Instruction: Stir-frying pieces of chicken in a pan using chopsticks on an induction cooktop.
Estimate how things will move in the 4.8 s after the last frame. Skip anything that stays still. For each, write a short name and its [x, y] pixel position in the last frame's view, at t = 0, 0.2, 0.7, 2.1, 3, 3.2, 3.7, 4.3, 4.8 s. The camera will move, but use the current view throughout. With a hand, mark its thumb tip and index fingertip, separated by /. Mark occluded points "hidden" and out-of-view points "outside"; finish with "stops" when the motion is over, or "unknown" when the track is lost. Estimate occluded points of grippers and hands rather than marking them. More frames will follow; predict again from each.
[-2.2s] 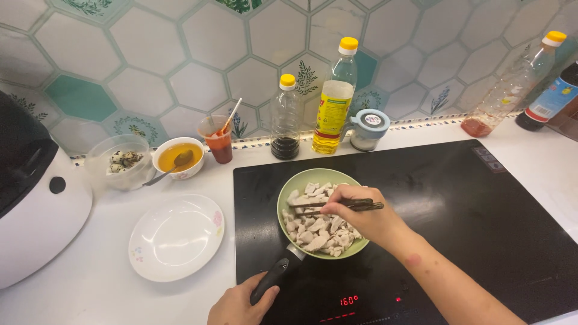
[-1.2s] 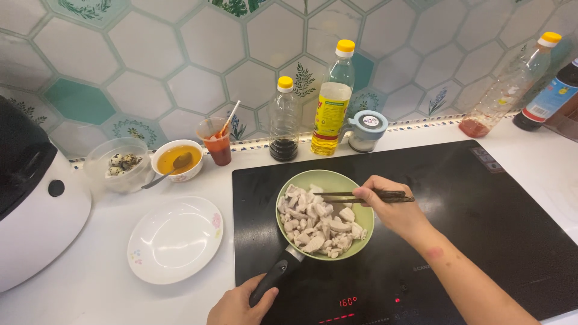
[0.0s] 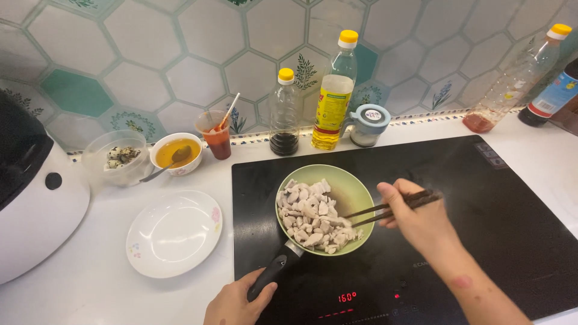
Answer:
dark wooden chopsticks: [392, 209] [386, 203] [358, 227] [378, 211] [368, 174] [366, 190] [353, 185] [350, 182] [398, 176]
chicken pieces: [314, 217] [310, 215] [318, 207] [322, 206] [326, 208] [324, 211] [325, 211] [325, 217] [327, 213]
right hand: [382, 187]/[386, 206] [380, 185]/[379, 199] [345, 237]/[352, 231] [366, 215]/[374, 213] [362, 166]/[364, 171] [353, 182]/[364, 191] [344, 179]/[350, 185] [339, 171]/[341, 177] [382, 165]/[390, 172]

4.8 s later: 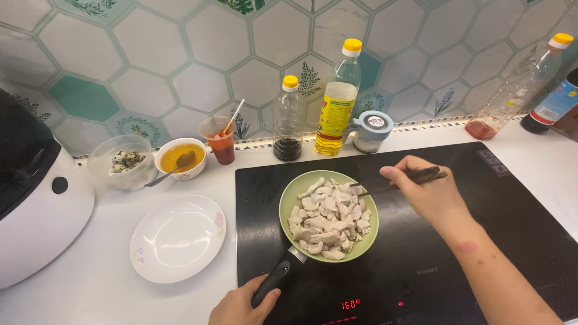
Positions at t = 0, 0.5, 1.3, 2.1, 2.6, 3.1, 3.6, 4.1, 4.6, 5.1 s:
dark wooden chopsticks: [399, 182] [383, 191] [399, 194] [404, 197] [403, 202] [370, 218] [380, 215] [375, 199] [379, 199] [365, 195]
chicken pieces: [329, 218] [325, 222] [322, 223] [317, 222] [316, 220] [324, 210] [326, 214] [325, 208] [323, 216] [329, 215]
right hand: [383, 171]/[391, 178] [373, 184]/[377, 190] [388, 172]/[398, 191] [394, 174]/[400, 195] [396, 189]/[399, 197] [359, 224]/[368, 219] [371, 218]/[376, 215] [365, 206]/[369, 199] [368, 197]/[373, 199] [354, 196]/[360, 195]

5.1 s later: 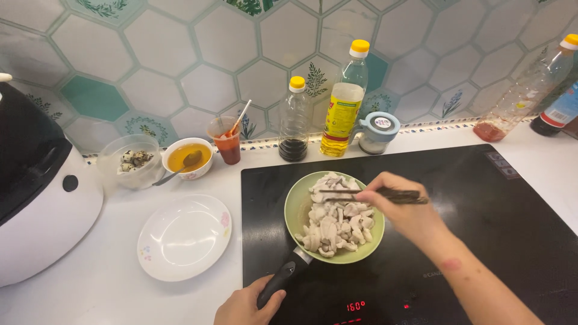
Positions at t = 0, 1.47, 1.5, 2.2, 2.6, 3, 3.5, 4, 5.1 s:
dark wooden chopsticks: [372, 196] [396, 187] [398, 184] [383, 209] [358, 226] [382, 194] [362, 242] [380, 192] [368, 179]
chicken pieces: [336, 216] [332, 225] [332, 226] [326, 224] [326, 224] [330, 221] [328, 219] [335, 217] [331, 213]
right hand: [361, 197]/[368, 196] [390, 172]/[389, 183] [393, 169]/[391, 179] [376, 191]/[379, 208] [349, 231]/[352, 229] [374, 194]/[376, 195] [351, 254]/[356, 247] [374, 195]/[375, 193] [358, 178]/[360, 178]

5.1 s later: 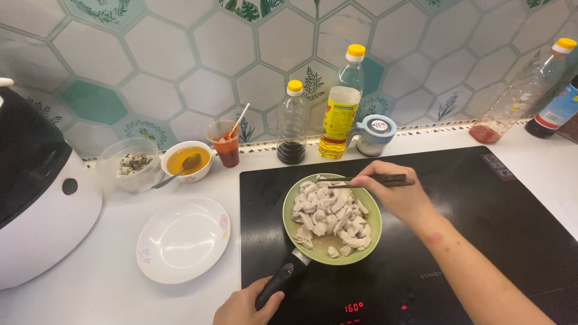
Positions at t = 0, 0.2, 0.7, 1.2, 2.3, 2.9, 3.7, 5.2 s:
dark wooden chopsticks: [367, 181] [352, 202] [357, 203] [362, 197] [392, 193] [342, 214] [377, 217] [382, 186]
chicken pieces: [331, 215] [328, 221] [331, 222] [328, 228] [324, 229] [322, 226] [327, 230] [333, 218]
right hand: [357, 181]/[358, 181] [341, 201]/[346, 202] [347, 203]/[347, 203] [353, 196]/[354, 198] [383, 184]/[381, 190] [331, 213]/[335, 214] [368, 208]/[374, 212] [373, 185]/[375, 186]

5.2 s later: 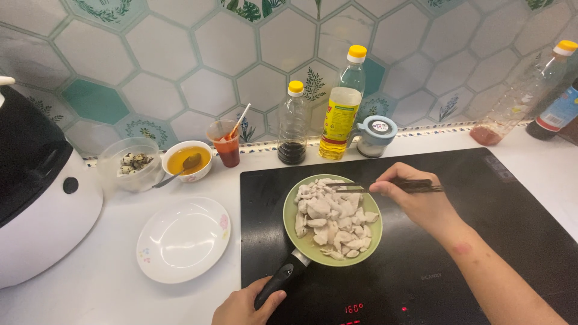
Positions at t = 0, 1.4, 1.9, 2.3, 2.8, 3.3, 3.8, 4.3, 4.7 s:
dark wooden chopsticks: [385, 187] [371, 197] [397, 183] [372, 198] [375, 193] [390, 207] [399, 203] [400, 201] [387, 206]
chicken pieces: [335, 218] [333, 226] [337, 223] [335, 224] [336, 226] [332, 229] [334, 225] [326, 224] [326, 227]
right hand: [376, 185]/[377, 186] [359, 184]/[360, 192] [381, 174]/[385, 181] [363, 191]/[367, 195] [361, 190]/[367, 192] [382, 203]/[385, 209] [386, 206]/[391, 205] [392, 191]/[391, 201] [377, 201]/[380, 205]

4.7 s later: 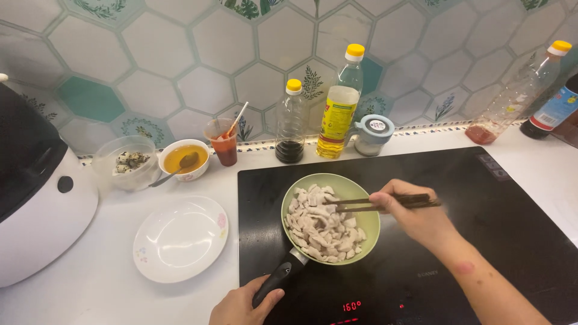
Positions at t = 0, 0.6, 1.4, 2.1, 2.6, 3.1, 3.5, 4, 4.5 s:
dark wooden chopsticks: [383, 204] [401, 203] [367, 198] [367, 214] [360, 198] [357, 199] [370, 193] [359, 208] [373, 201]
right hand: [374, 199]/[376, 203] [396, 181]/[398, 197] [363, 196]/[367, 197] [352, 214]/[358, 213] [349, 193]/[358, 197] [346, 194]/[350, 196] [365, 188]/[370, 191] [348, 209]/[353, 210] [367, 194]/[372, 199]

